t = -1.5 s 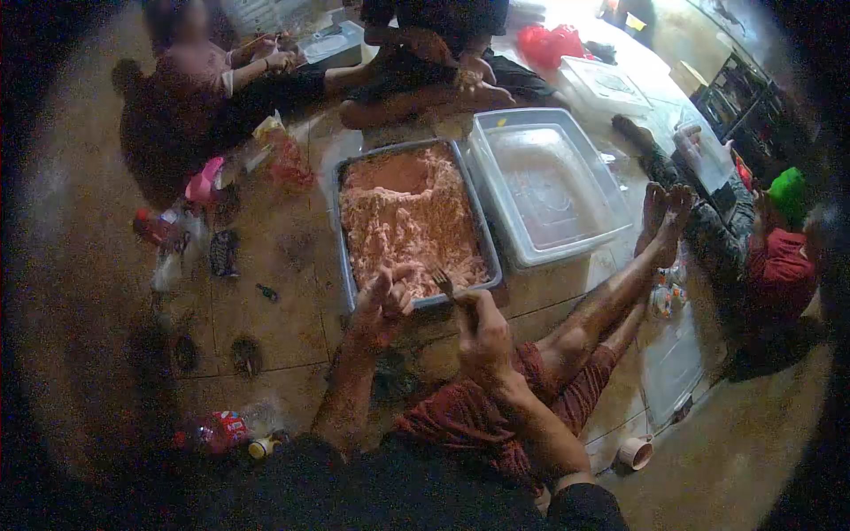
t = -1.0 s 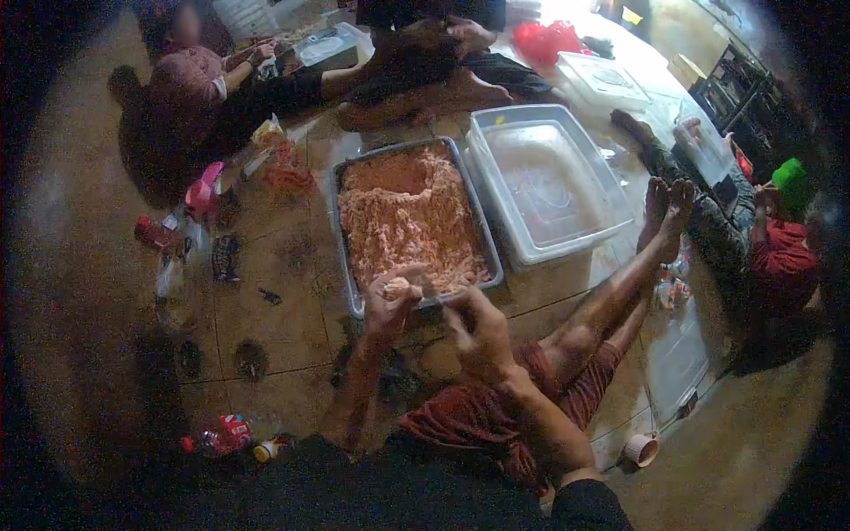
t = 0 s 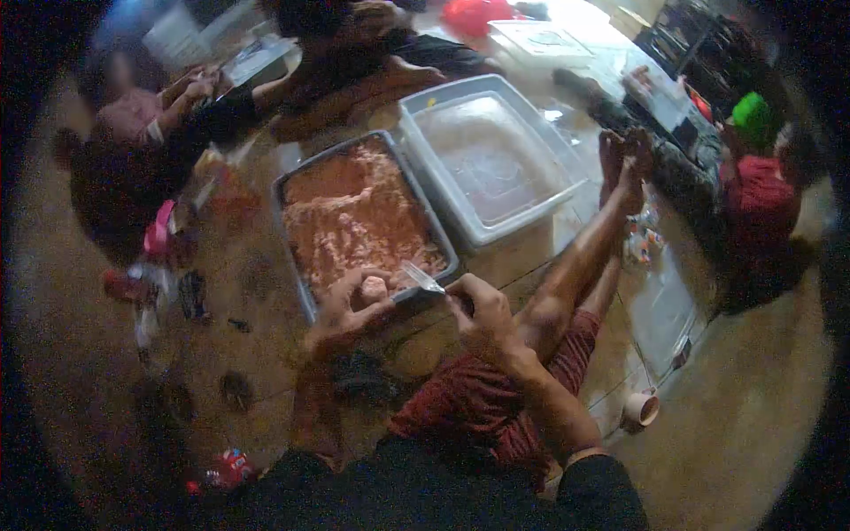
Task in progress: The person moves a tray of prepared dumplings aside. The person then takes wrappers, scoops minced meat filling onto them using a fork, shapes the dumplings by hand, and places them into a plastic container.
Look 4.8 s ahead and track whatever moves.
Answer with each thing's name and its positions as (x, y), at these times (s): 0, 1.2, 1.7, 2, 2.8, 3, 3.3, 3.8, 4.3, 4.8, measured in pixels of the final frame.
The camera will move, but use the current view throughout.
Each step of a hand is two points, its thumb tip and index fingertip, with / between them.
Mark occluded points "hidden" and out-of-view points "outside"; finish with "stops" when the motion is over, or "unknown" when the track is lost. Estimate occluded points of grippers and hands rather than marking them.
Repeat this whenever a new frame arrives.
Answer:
metal fork: (428, 281) (490, 283) (438, 267) (418, 261) (407, 256) (406, 257) (391, 272) (418, 281) (397, 286) (373, 290)
meat dumpling: (373, 287) (488, 219) stops
round dumpling wrapper: hidden hidden hidden hidden (403, 341) (377, 295) (374, 268) (326, 292) (316, 305) (342, 301)
left hand: (390, 300)/(382, 275) (458, 215)/(458, 204) (408, 376)/(405, 363) (415, 369)/(414, 358) (399, 331)/(401, 328) (355, 294)/(377, 283) (306, 276)/(366, 249) (283, 286)/(325, 262) (276, 292)/(313, 274) (293, 285)/(343, 273)
right hand: (453, 297)/(454, 287) (504, 304)/(503, 299) (433, 268)/(429, 257) (436, 264)/(431, 254) (418, 256)/(423, 253) (421, 261)/(422, 255) (416, 285)/(402, 271) (443, 291)/(431, 281) (441, 259)/(446, 259) (404, 293)/(390, 280)

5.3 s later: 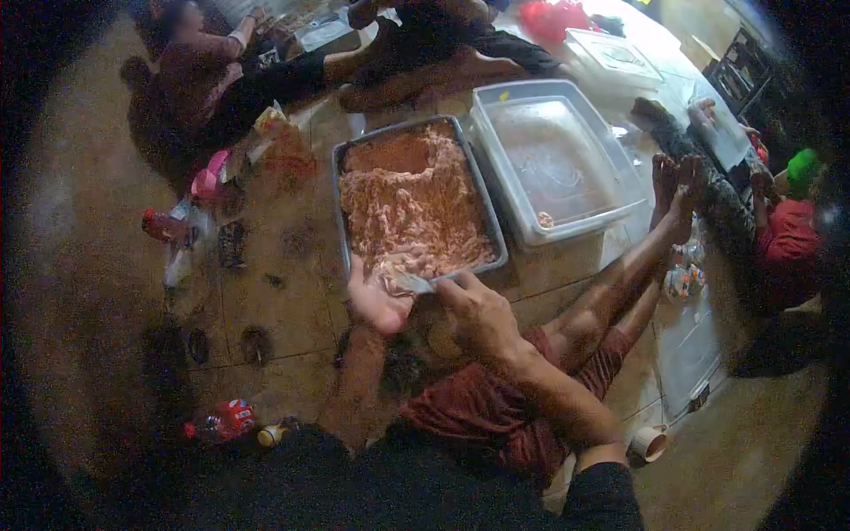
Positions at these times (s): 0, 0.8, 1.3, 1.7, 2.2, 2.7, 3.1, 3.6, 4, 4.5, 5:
metal fork: (418, 284) (450, 270) (469, 253) (455, 276) (440, 282) (446, 283) (455, 279) (463, 272) (450, 287) (448, 282) (454, 278)
round dumpling wrapper: (394, 279) (427, 281) (420, 274) (417, 272) (407, 265) (416, 263) (402, 264) (415, 264) (402, 263) (423, 271) (430, 273)
left hand: (353, 253)/(409, 244) (367, 244)/(420, 240) (436, 278)/(433, 252) (443, 276)/(434, 248) (445, 274)/(426, 249) (450, 275)/(430, 255) (437, 265)/(414, 235) (441, 262)/(426, 247) (442, 274)/(424, 249) (448, 281)/(431, 264) (450, 291)/(442, 276)
right hand: (449, 308)/(433, 279) (441, 281)/(444, 274) (470, 276)/(465, 269) (474, 285)/(469, 279) (459, 301)/(454, 278) (457, 308)/(448, 298) (465, 303)/(459, 296) (475, 303)/(469, 286) (462, 318)/(449, 302) (483, 298)/(474, 284) (486, 287)/(487, 285)

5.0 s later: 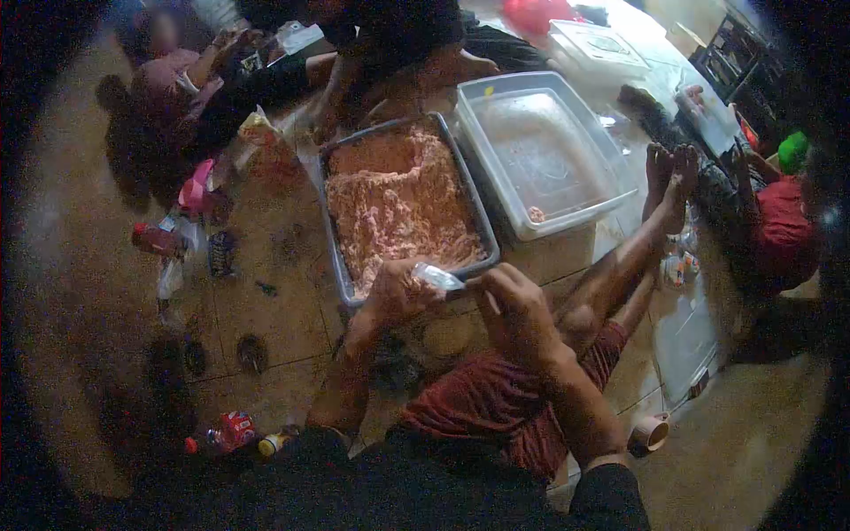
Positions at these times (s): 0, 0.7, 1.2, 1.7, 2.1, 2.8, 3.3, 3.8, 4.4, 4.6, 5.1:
metal fork: (445, 280) (465, 268) (443, 282) (482, 285) (451, 281) (454, 269) (458, 269) (484, 264) (461, 282) (454, 280) (469, 272)
round dumpling wrapper: (421, 275) (411, 274) (418, 273) (395, 275) (420, 272) (431, 255) (427, 256) (419, 265) (431, 270) (429, 269) (425, 263)
left hand: (442, 291)/(433, 277) (441, 282)/(422, 265) (437, 279)/(426, 258) (433, 293)/(418, 267) (449, 282)/(437, 267) (451, 267)/(440, 255) (457, 262)/(441, 254) (454, 265)/(436, 255) (456, 271)/(443, 264) (462, 272)/(447, 265) (452, 264)/(438, 260)
right hand: (478, 287)/(479, 285) (488, 283)/(486, 277) (473, 294)/(473, 286) (493, 301)/(495, 300) (482, 290)/(484, 282) (482, 286)/(484, 278) (488, 284)/(490, 277) (505, 284)/(504, 281) (491, 296)/(491, 290) stops

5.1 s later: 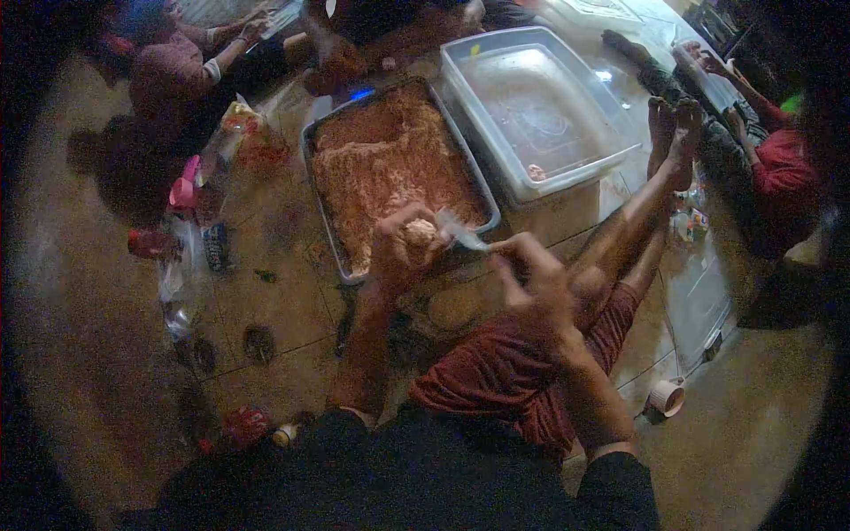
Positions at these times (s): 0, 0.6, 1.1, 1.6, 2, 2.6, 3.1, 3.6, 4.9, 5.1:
metal fork: (467, 239) (589, 249) (628, 250) (626, 231) (607, 215) hidden hidden hidden (431, 268) (428, 265)
round dumpling wrapper: (420, 232) (480, 174) (528, 161) stops
round dumpling wrapper: hidden hidden hidden hidden hidden hidden hidden (440, 304) (384, 246) (405, 249)
left hand: (449, 231)/(434, 228) (504, 192)/(495, 167) (560, 152)/(525, 155) (574, 161)/(532, 167) (547, 178)/(549, 154) (444, 319)/(440, 313) (458, 318)/(463, 313) (444, 308)/(442, 304) (333, 227)/(389, 200) (344, 221)/(419, 211)
right hand: (489, 262)/(490, 254) (596, 261)/(593, 256) (634, 274)/(631, 270) (638, 257)/(635, 252) (617, 235)/(611, 228) (428, 173)/(418, 162) (447, 186)/(425, 178) (439, 202)/(430, 194) (466, 291)/(451, 267) (467, 284)/(450, 265)

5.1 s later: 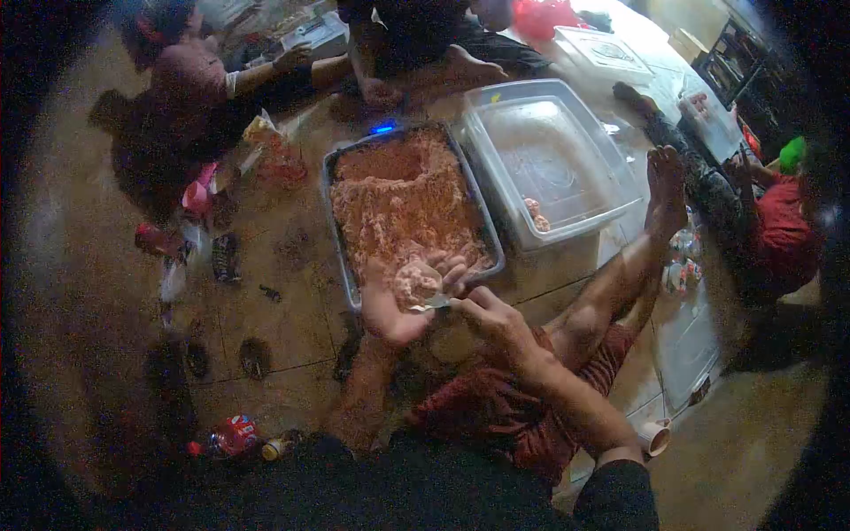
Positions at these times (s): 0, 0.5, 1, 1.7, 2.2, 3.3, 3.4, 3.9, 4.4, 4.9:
metal fork: (438, 303) (445, 300) (445, 310) (460, 264) (464, 293) (472, 286) (481, 282) (457, 308) (478, 302) (486, 289)
round dumpling wrapper: (417, 285) (422, 303) (422, 298) (433, 304) (409, 277) (412, 263) (419, 273) (423, 278) (418, 285) (409, 278)
left hand: (363, 253)/(434, 252) (371, 266)/(445, 270) (380, 258)/(443, 268) (391, 261)/(437, 263) (439, 291)/(440, 275) (459, 295)/(436, 269) (451, 289)/(430, 264) (465, 298)/(442, 274) (454, 307)/(437, 275) (443, 285)/(434, 263)
right hand: (472, 323)/(458, 304) (484, 310)/(465, 296) (481, 329)/(467, 310) (445, 302)/(444, 291) (472, 310)/(465, 302) (484, 310)/(475, 296) (486, 309)/(478, 296) (464, 330)/(453, 316) (489, 336)/(476, 316) (492, 316)/(479, 303)

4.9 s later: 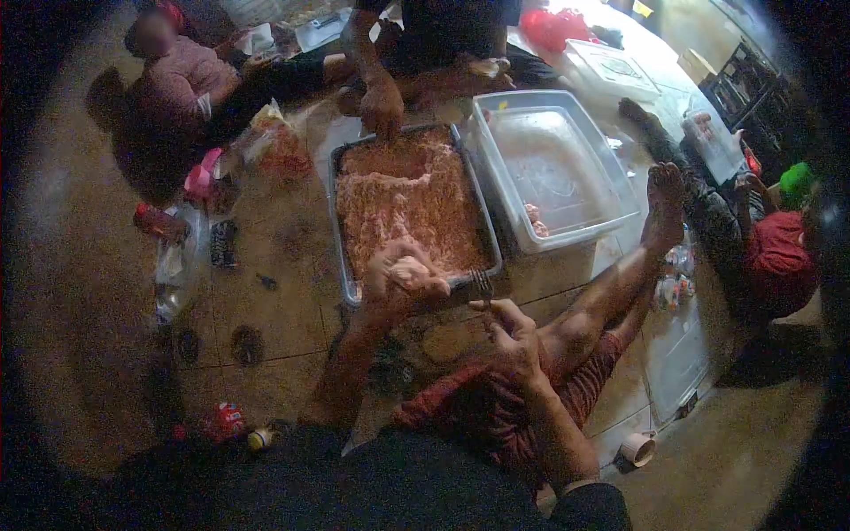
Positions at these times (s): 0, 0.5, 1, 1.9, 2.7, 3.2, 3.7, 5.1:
metal fork: (483, 288) (460, 288) (468, 291) (459, 293) (469, 278) (450, 280) (429, 283) (445, 286)
round dumpling wrapper: (409, 272) (429, 268) (429, 283) (439, 283) (351, 276) (361, 291) (406, 283) (418, 280)
left hand: (442, 280)/(434, 260) (461, 282)/(443, 263) (446, 289)/(437, 276) (468, 289)/(453, 279) (383, 281)/(371, 273) (386, 302)/(373, 285) (433, 293)/(420, 276) (445, 291)/(429, 277)
right hand: (488, 316)/(475, 302) (463, 327)/(461, 297) (498, 317)/(492, 304) (492, 313)/(491, 303) (500, 290)/(497, 275) (479, 265)/(470, 254) (460, 286)/(465, 281) (467, 297)/(473, 294)

